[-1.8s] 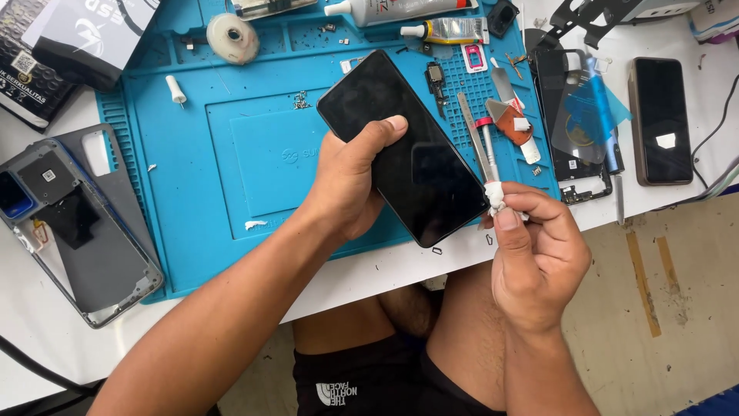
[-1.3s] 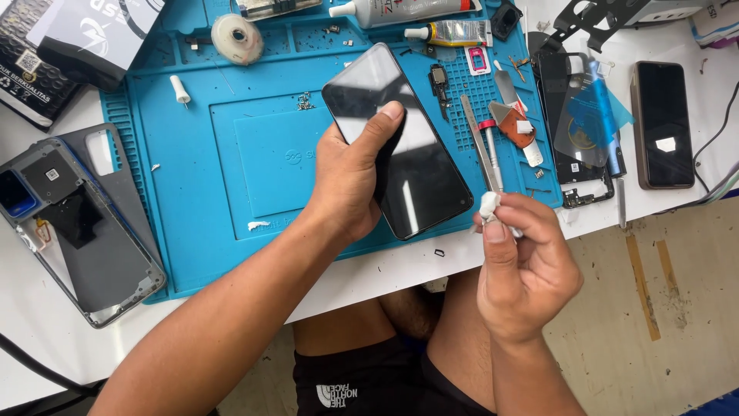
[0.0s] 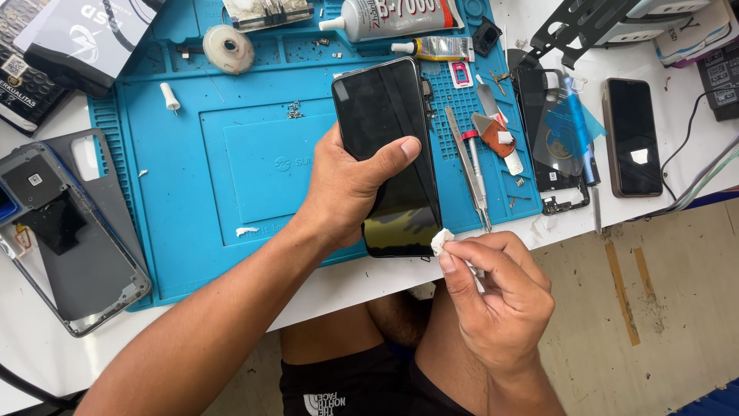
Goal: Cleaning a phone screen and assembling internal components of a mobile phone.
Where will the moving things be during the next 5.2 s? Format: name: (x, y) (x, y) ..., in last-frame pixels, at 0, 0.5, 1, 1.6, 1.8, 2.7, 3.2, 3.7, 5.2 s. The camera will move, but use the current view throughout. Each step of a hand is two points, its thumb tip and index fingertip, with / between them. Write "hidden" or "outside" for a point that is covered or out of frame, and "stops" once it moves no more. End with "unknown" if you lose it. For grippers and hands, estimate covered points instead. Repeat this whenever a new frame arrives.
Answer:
black smartphone with open back: (388, 157) (405, 175) (408, 182) (397, 170) (396, 169) (422, 198) (408, 182) (428, 201) (436, 226)
crumpled white tissue: (443, 243) (445, 231) (452, 173) (445, 242) (445, 245) (477, 129) (465, 232) (480, 230) (513, 186)
left hand: (415, 143)/(399, 125) (433, 169)/(419, 142) (436, 172)/(422, 146) (423, 155)/(408, 135) (423, 154)/(406, 137) (450, 189)/(438, 161) (436, 173)/(423, 140) (454, 195)/(441, 170) (465, 230)/(452, 211)
right hand: (445, 256)/(448, 246) (449, 241)/(449, 232) (454, 180)/(456, 174) (443, 253)/(447, 240) (446, 256)/(447, 246) (478, 134)/(474, 139) (453, 230)/(452, 229) (469, 229)/(471, 230) (505, 191)/(507, 194)

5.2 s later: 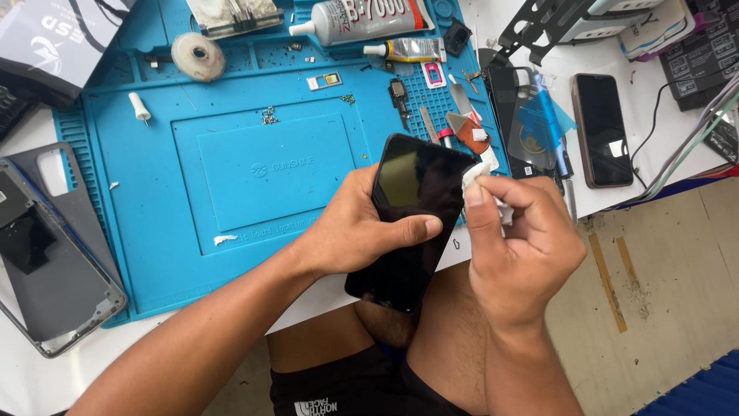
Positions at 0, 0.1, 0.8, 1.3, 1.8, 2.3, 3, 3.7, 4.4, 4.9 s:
black smartphone with open back: (411, 222) (407, 223) (415, 266) (412, 262) (417, 266) (416, 274) (414, 282) (415, 285) (414, 295) (414, 298)
crumpled white tissue: (482, 179) (487, 170) (481, 134) (420, 75) (426, 80) stops
left hand: (439, 224)/(427, 207) (438, 227)/(425, 210) (438, 282)/(432, 260) (435, 282)/(433, 260) (434, 291)/(429, 271) (434, 301)/(429, 280) (434, 310)/(426, 287) (435, 310)/(429, 291) (433, 322)/(429, 300) (433, 326)/(426, 305)
right hand: (476, 185)/(478, 187) (484, 177)/(487, 179) (479, 148)/(477, 129) (443, 73)/(441, 51) (510, 231)/(491, 240) (493, 250)/(501, 268) (478, 240)/(515, 270) (465, 211)/(505, 268) (477, 265)/(455, 235) (461, 239)/(458, 247)

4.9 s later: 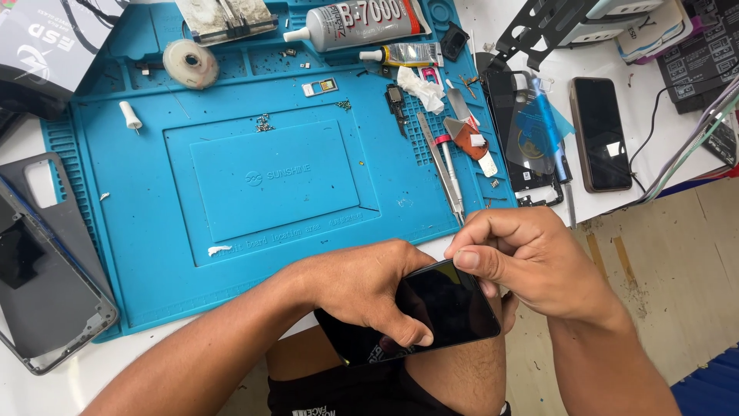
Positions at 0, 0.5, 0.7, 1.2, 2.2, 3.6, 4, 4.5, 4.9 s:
black smartphone with open back: (409, 314) (408, 318) (408, 319) (407, 317) (397, 317) (419, 130) (415, 129) (335, 170) (344, 171)
left hand: (428, 344)/(421, 322) (428, 350)/(452, 318) (425, 349)/(433, 323) (422, 348)/(433, 320) (423, 339)/(421, 317) (367, 172)/(384, 190) (381, 162)/(398, 170) (367, 153)/(372, 129) (348, 193)/(393, 117)
right hand: (456, 254)/(453, 262) (456, 220)/(468, 268) (461, 224)/(462, 261) (483, 316)/(472, 232) (433, 292)/(416, 248) (458, 160)/(475, 144) (451, 162)/(479, 145) (346, 219)/(365, 197) (401, 230)/(411, 186)

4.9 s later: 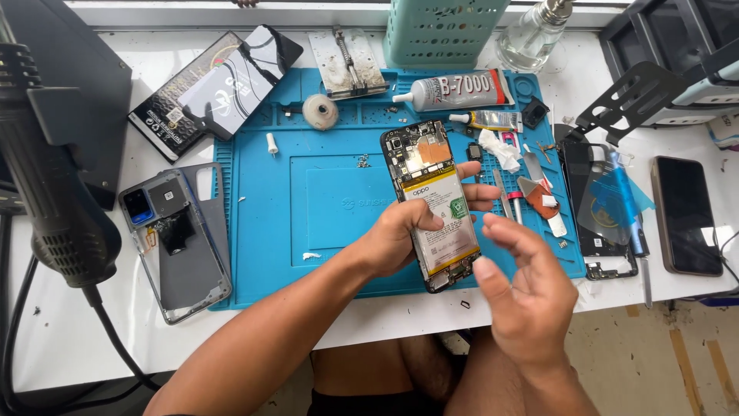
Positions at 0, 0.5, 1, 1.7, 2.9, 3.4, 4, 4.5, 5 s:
black smartphone with open back: (432, 206) (442, 220) (442, 221) (408, 187) (416, 192) (426, 196) (433, 204) stops
small black speaker module: (475, 155) (475, 155) (475, 155) (475, 155) (501, 229) (458, 267) (450, 276) stops
left hand: (434, 224)/(479, 168) (443, 225)/(494, 190) (441, 226)/(492, 192) (424, 206)/(445, 161) (429, 214)/(458, 166) (436, 222)/(471, 178) (442, 229)/(479, 188) stops
right hand: (476, 263)/(489, 227) (474, 255)/(451, 235) (470, 256)/(450, 236) (503, 200)/(491, 192) (515, 229)/(507, 214) (473, 276)/(469, 233) (464, 285)/(463, 235) (463, 286)/(470, 243) (459, 286)/(464, 243)

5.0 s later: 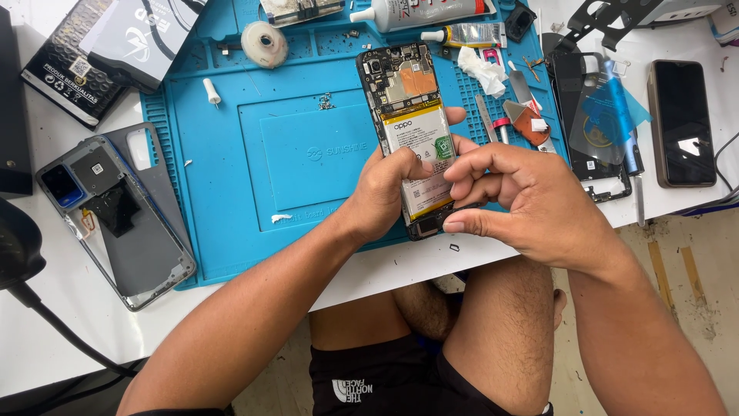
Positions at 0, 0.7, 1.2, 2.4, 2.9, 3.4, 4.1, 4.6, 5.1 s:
black smartphone with open back: (410, 141) (412, 139) (395, 130) (421, 102) (418, 102) (419, 103) (423, 106) stops
small black speaker module: (433, 221) (431, 218) (427, 210) (463, 192) (465, 194) (468, 196) (470, 198) (467, 201) (461, 198)
left hand: (422, 169)/(461, 114) (422, 167)/(460, 115) (410, 158)/(447, 102) (447, 196)/(485, 104) (444, 200)/(487, 115) (446, 207)/(491, 119) (445, 213)/(493, 124) (446, 209)/(495, 120) (441, 205)/(491, 117)
right hand: (447, 230)/(449, 183) (422, 230)/(446, 180) (425, 215)/(470, 170) (477, 184)/(445, 155) (484, 189)/(449, 162) (489, 191)/(451, 161) (492, 194)/(453, 155) (481, 197)/(456, 158) (478, 190)/(457, 153)

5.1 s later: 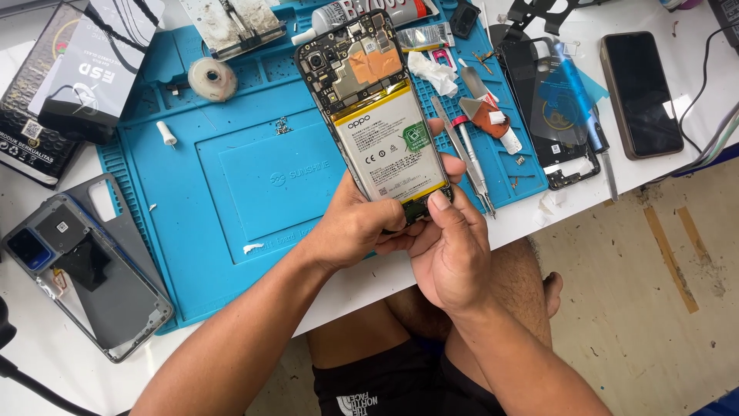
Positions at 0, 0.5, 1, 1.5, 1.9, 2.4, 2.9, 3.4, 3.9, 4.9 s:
black smartphone with open back: (374, 121) (382, 123) (388, 144) (382, 155) (368, 157) (366, 152) (367, 154) (368, 156) (366, 146) (368, 145)
small black speaker module: (417, 209) (417, 211) (410, 228) (401, 230) (379, 230) (383, 234) (383, 233) (384, 230) (384, 224) (386, 222)
left hand: (401, 218)/(437, 124) (406, 217)/(440, 125) (400, 204)/(440, 132) (381, 161)/(420, 126) (332, 126)/(407, 114) (358, 149)/(407, 109) (361, 150)/(408, 111) (361, 144)/(402, 116) (371, 134)/(411, 131) (367, 128)/(415, 133)
right hand: (436, 197)/(414, 163) (430, 200)/(413, 168) (429, 214)/(414, 178) (418, 222)/(403, 188) (394, 232)/(384, 199) (406, 223)/(386, 197) (405, 226)/(385, 197) (443, 260)/(427, 228) (389, 325)/(369, 298) (162, 317)/(156, 329)

